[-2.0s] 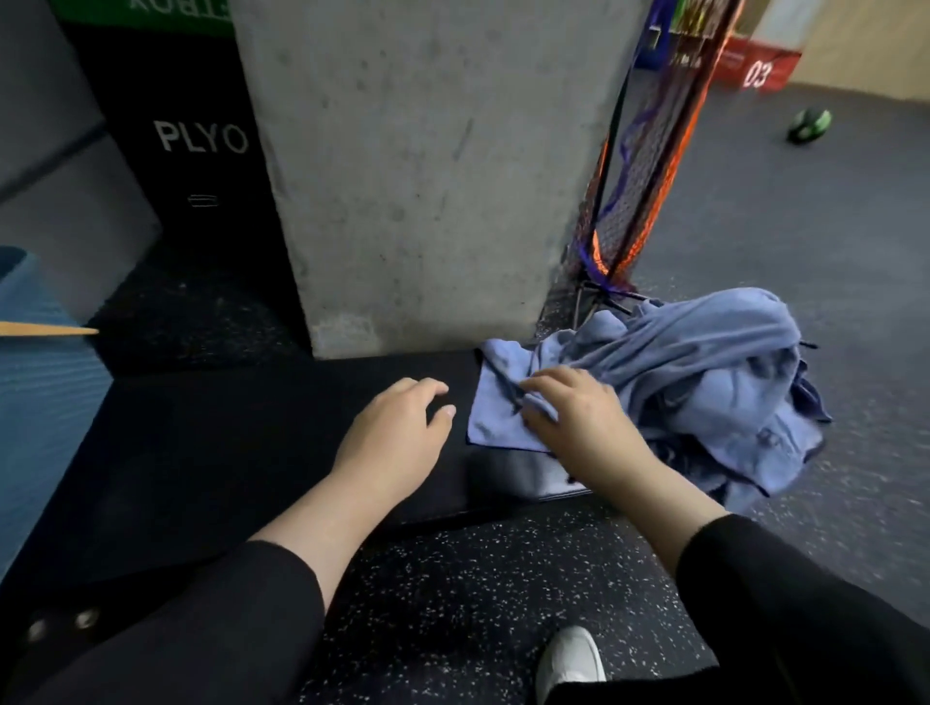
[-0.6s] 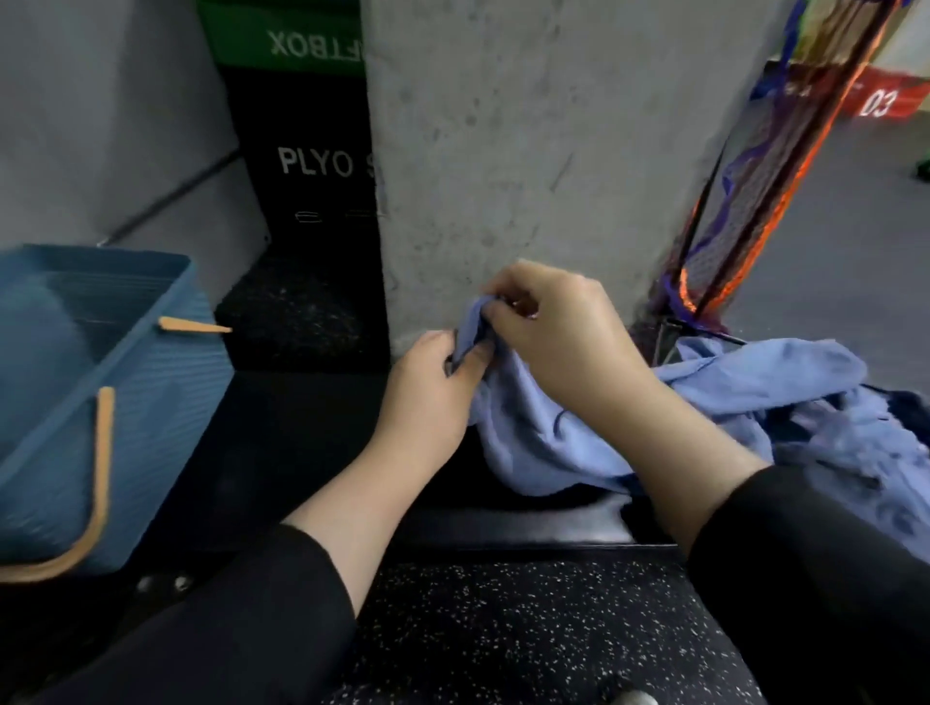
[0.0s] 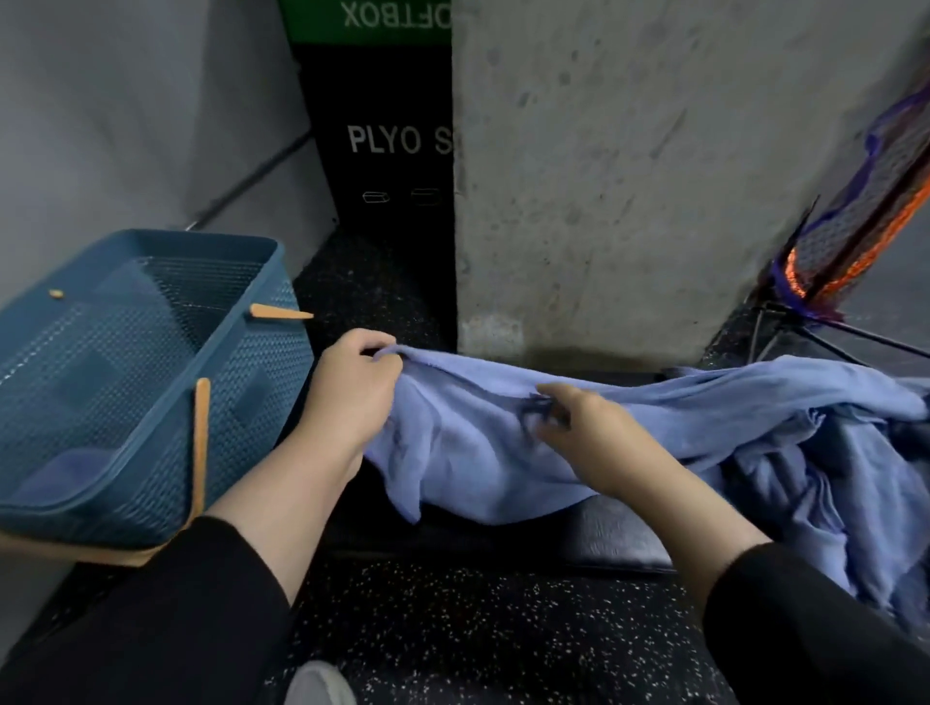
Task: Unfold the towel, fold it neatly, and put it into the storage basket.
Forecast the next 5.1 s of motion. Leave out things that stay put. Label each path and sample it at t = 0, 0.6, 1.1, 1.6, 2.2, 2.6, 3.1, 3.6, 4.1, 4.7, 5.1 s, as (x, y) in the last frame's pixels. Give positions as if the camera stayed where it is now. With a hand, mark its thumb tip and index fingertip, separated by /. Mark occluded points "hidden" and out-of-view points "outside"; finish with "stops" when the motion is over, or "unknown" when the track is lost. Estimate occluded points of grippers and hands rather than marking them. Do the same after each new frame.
blue microfiber towel: (501, 436) (556, 457) (526, 440) (480, 442) (481, 447) (488, 444) (487, 447) (512, 453) (493, 449) (488, 445) (485, 446)
left hand: (388, 355)/(403, 340) (555, 421)/(540, 373) (447, 369)/(449, 395) (426, 399)/(414, 379) (449, 394)/(434, 357) (420, 362)/(414, 333) (413, 474)/(406, 465) (403, 405)/(407, 375) (385, 457)/(399, 431) (442, 539)/(431, 519) (423, 507)/(402, 516)
right hand: (538, 421)/(538, 378) (610, 414)/(604, 421) (583, 398)/(572, 378) (539, 432)/(561, 422) (537, 421)/(567, 390) (603, 407)/(599, 383) (567, 463)/(598, 485) (596, 420)/(583, 397) (552, 513)/(559, 498) (588, 486)/(574, 468) (607, 486)/(588, 461)

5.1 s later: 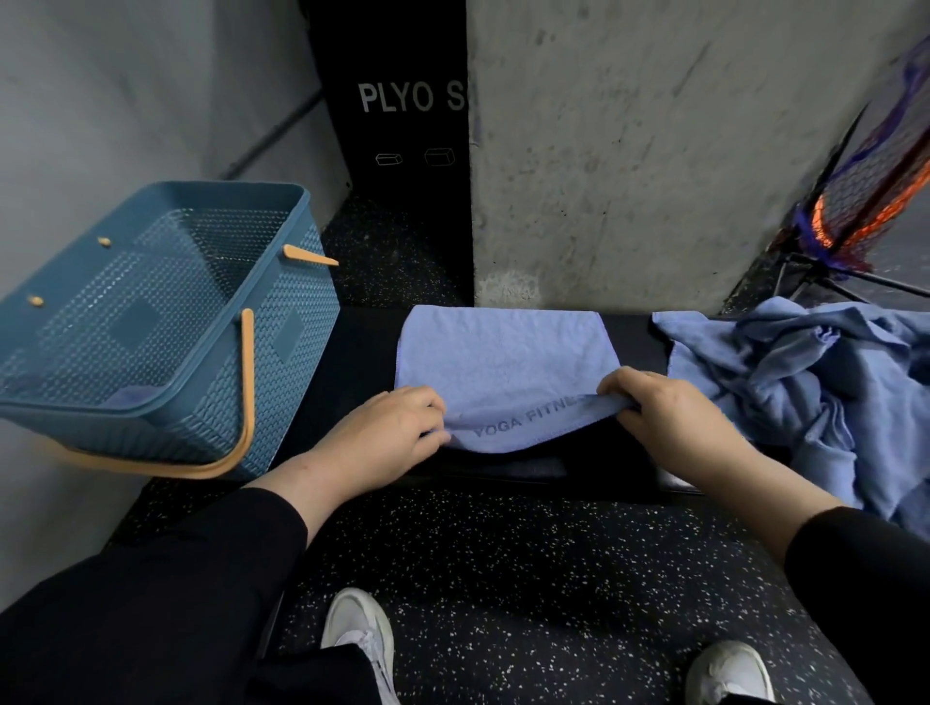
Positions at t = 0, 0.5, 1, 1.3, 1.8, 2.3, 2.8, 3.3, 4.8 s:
blue microfiber towel: (507, 374) (528, 333) (543, 403) (543, 391) (536, 371) (539, 366) (550, 432) (552, 423) (542, 413)
left hand: (450, 432)/(430, 442) (381, 310)/(391, 319) (414, 416)/(423, 424) (439, 403)/(437, 416) (451, 347)/(451, 355) (461, 344)/(468, 343) (452, 460)/(461, 468) (457, 409)/(456, 417) (445, 342)/(435, 364)
right hand: (623, 413)/(605, 390) (686, 322)/(685, 338) (632, 438)/(630, 445) (631, 383)/(623, 391) (605, 347)/(596, 353) (596, 343)/(598, 346) (624, 477)/(611, 484) (625, 344)/(619, 353) (629, 350)/(622, 356)

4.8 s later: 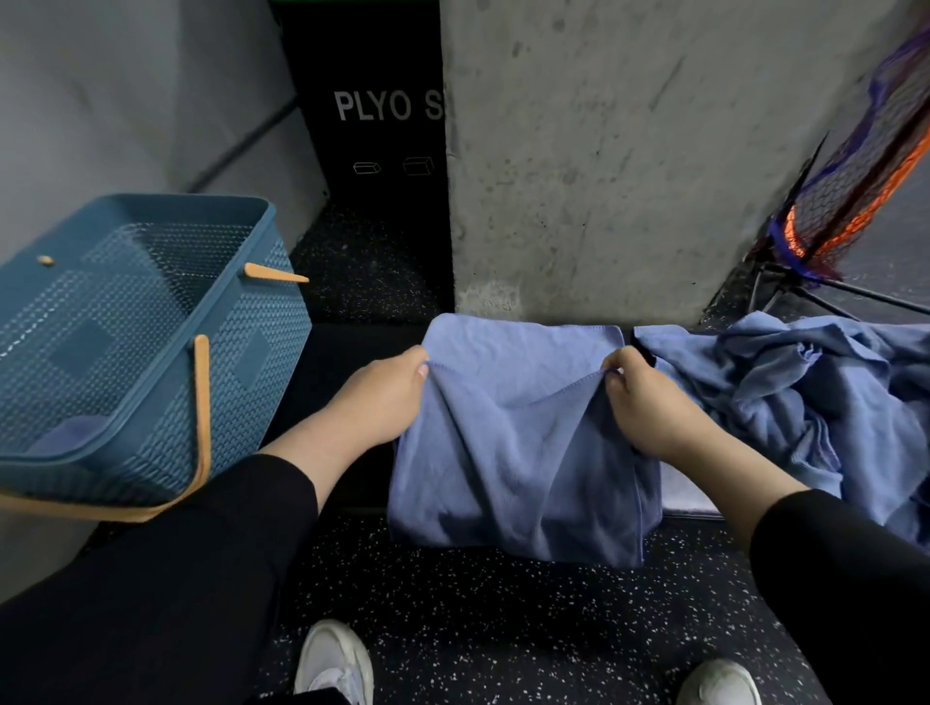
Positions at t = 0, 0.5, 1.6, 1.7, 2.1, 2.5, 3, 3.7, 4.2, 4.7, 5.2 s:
blue microfiber towel: (523, 436) (516, 437) (517, 443) (517, 443) (518, 433) (527, 393) (527, 372) (507, 401) (507, 427) (506, 419) (500, 413)
left hand: (421, 363)/(411, 386) (438, 341)/(430, 358) (430, 329)/(427, 334) (430, 332)/(425, 328) (421, 314)/(407, 333) (343, 251)/(336, 300) (291, 209)/(289, 262) (377, 222)/(351, 252) (414, 283)/(391, 276) (408, 414)/(379, 414) (386, 416)/(369, 449)
right hand: (611, 368)/(604, 374) (604, 350)/(600, 356) (614, 351)/(609, 359) (612, 356)/(608, 359) (627, 337)/(621, 344) (725, 270)/(713, 272) (770, 216)/(753, 218) (649, 242)/(638, 246) (585, 295)/(594, 275) (487, 454)/(502, 403) (483, 419)/(492, 396)

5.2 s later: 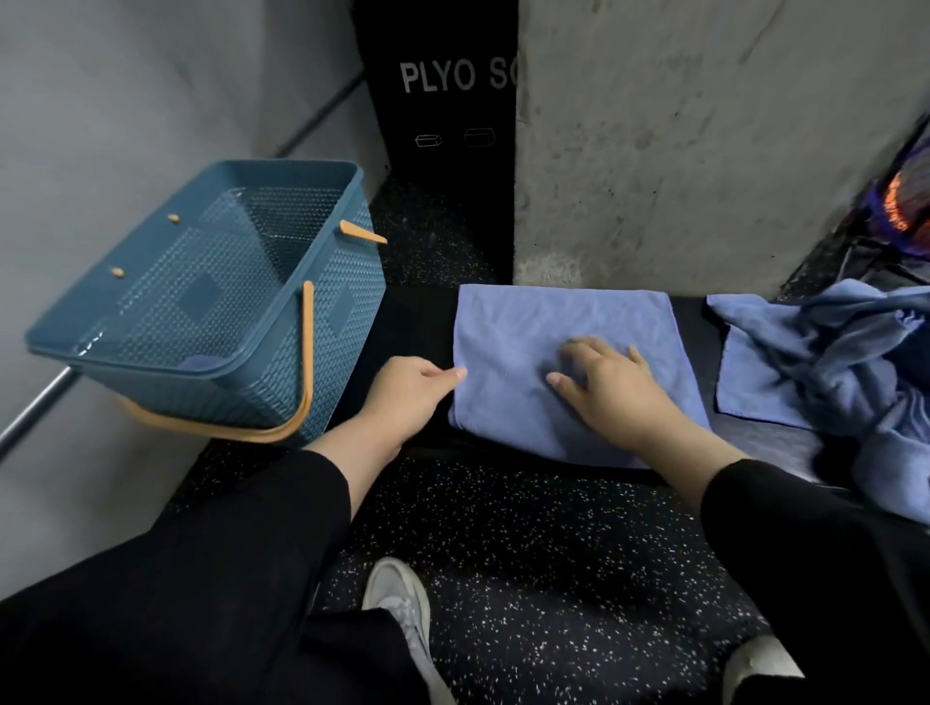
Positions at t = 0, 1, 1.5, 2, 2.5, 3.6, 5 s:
blue microfiber towel: (567, 371) (564, 350) (569, 346) (563, 368) (561, 374) (578, 376) (568, 362)
left hand: (459, 368)/(442, 397) (490, 372)/(484, 373) (485, 354)/(474, 372) (426, 410)/(427, 433) (473, 415)/(454, 395) (439, 398)/(436, 412) (476, 313)/(477, 287)
right hand: (551, 375)/(558, 356) (550, 351)/(552, 366) (548, 349)/(551, 366) (548, 431)/(543, 392) (605, 455)/(628, 435) (706, 409)/(691, 412) (654, 320)/(641, 300)

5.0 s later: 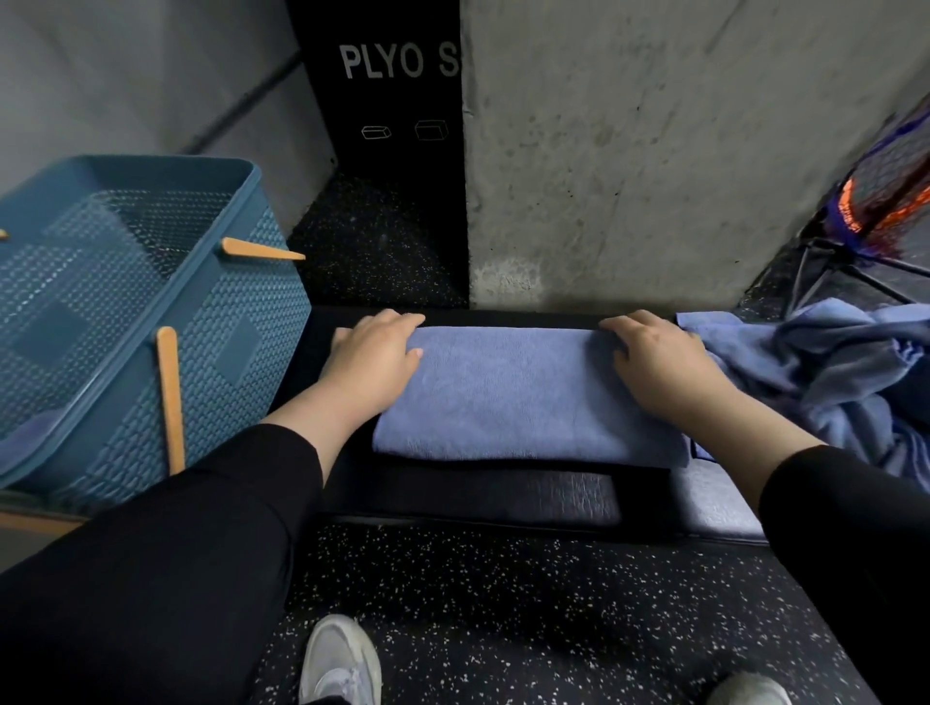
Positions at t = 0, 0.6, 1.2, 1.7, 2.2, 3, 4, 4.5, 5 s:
blue microfiber towel: (526, 395) (515, 394) (540, 345) (525, 342) (549, 185) (513, 409) (521, 430) stops
left hand: (417, 340)/(418, 308) (485, 300)/(481, 267) (415, 263)/(411, 279) (420, 216)/(428, 229) (427, 188)/(443, 144) (464, 495)/(448, 496) (476, 353)/(466, 327) (443, 336)/(435, 301) (484, 546)/(479, 464)
right hand: (620, 346)/(606, 321) (482, 334)/(476, 298) (591, 238)/(584, 245) (612, 204)/(592, 220) (676, 210)/(685, 217) (586, 499)/(565, 474) (536, 382)/(537, 346) (552, 380)/(552, 342) (586, 589)/(561, 493)

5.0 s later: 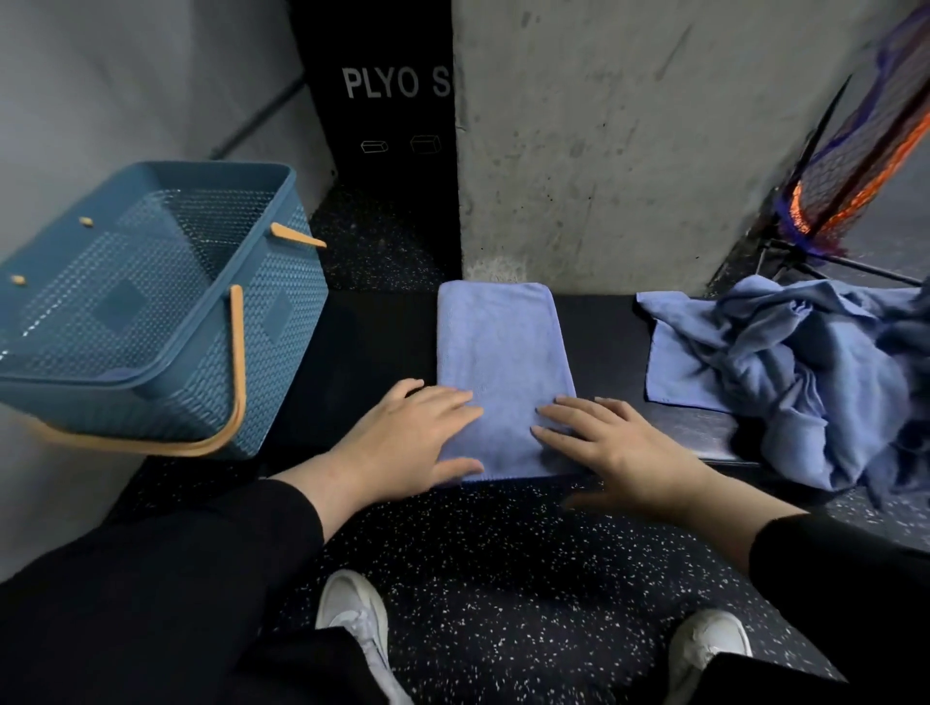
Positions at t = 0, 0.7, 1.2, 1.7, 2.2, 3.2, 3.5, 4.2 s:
blue microfiber towel: (504, 381) (527, 390) (523, 366) (522, 369) (517, 369) (520, 361) (519, 366) (501, 361)
left hand: (478, 464)/(473, 408) (469, 413)/(461, 417) (475, 322)/(473, 322) (479, 305)/(471, 298) (496, 373)/(493, 328) (474, 386)/(481, 375) (478, 352)/(471, 352) (484, 358)/(486, 326)
right hand: (559, 500)/(540, 431) (580, 392)/(591, 408) (573, 317)/(588, 337) (567, 327)/(586, 341) (522, 376)/(515, 342) (557, 384)/(563, 374) (551, 363)/(562, 353) (520, 357)/(511, 329)

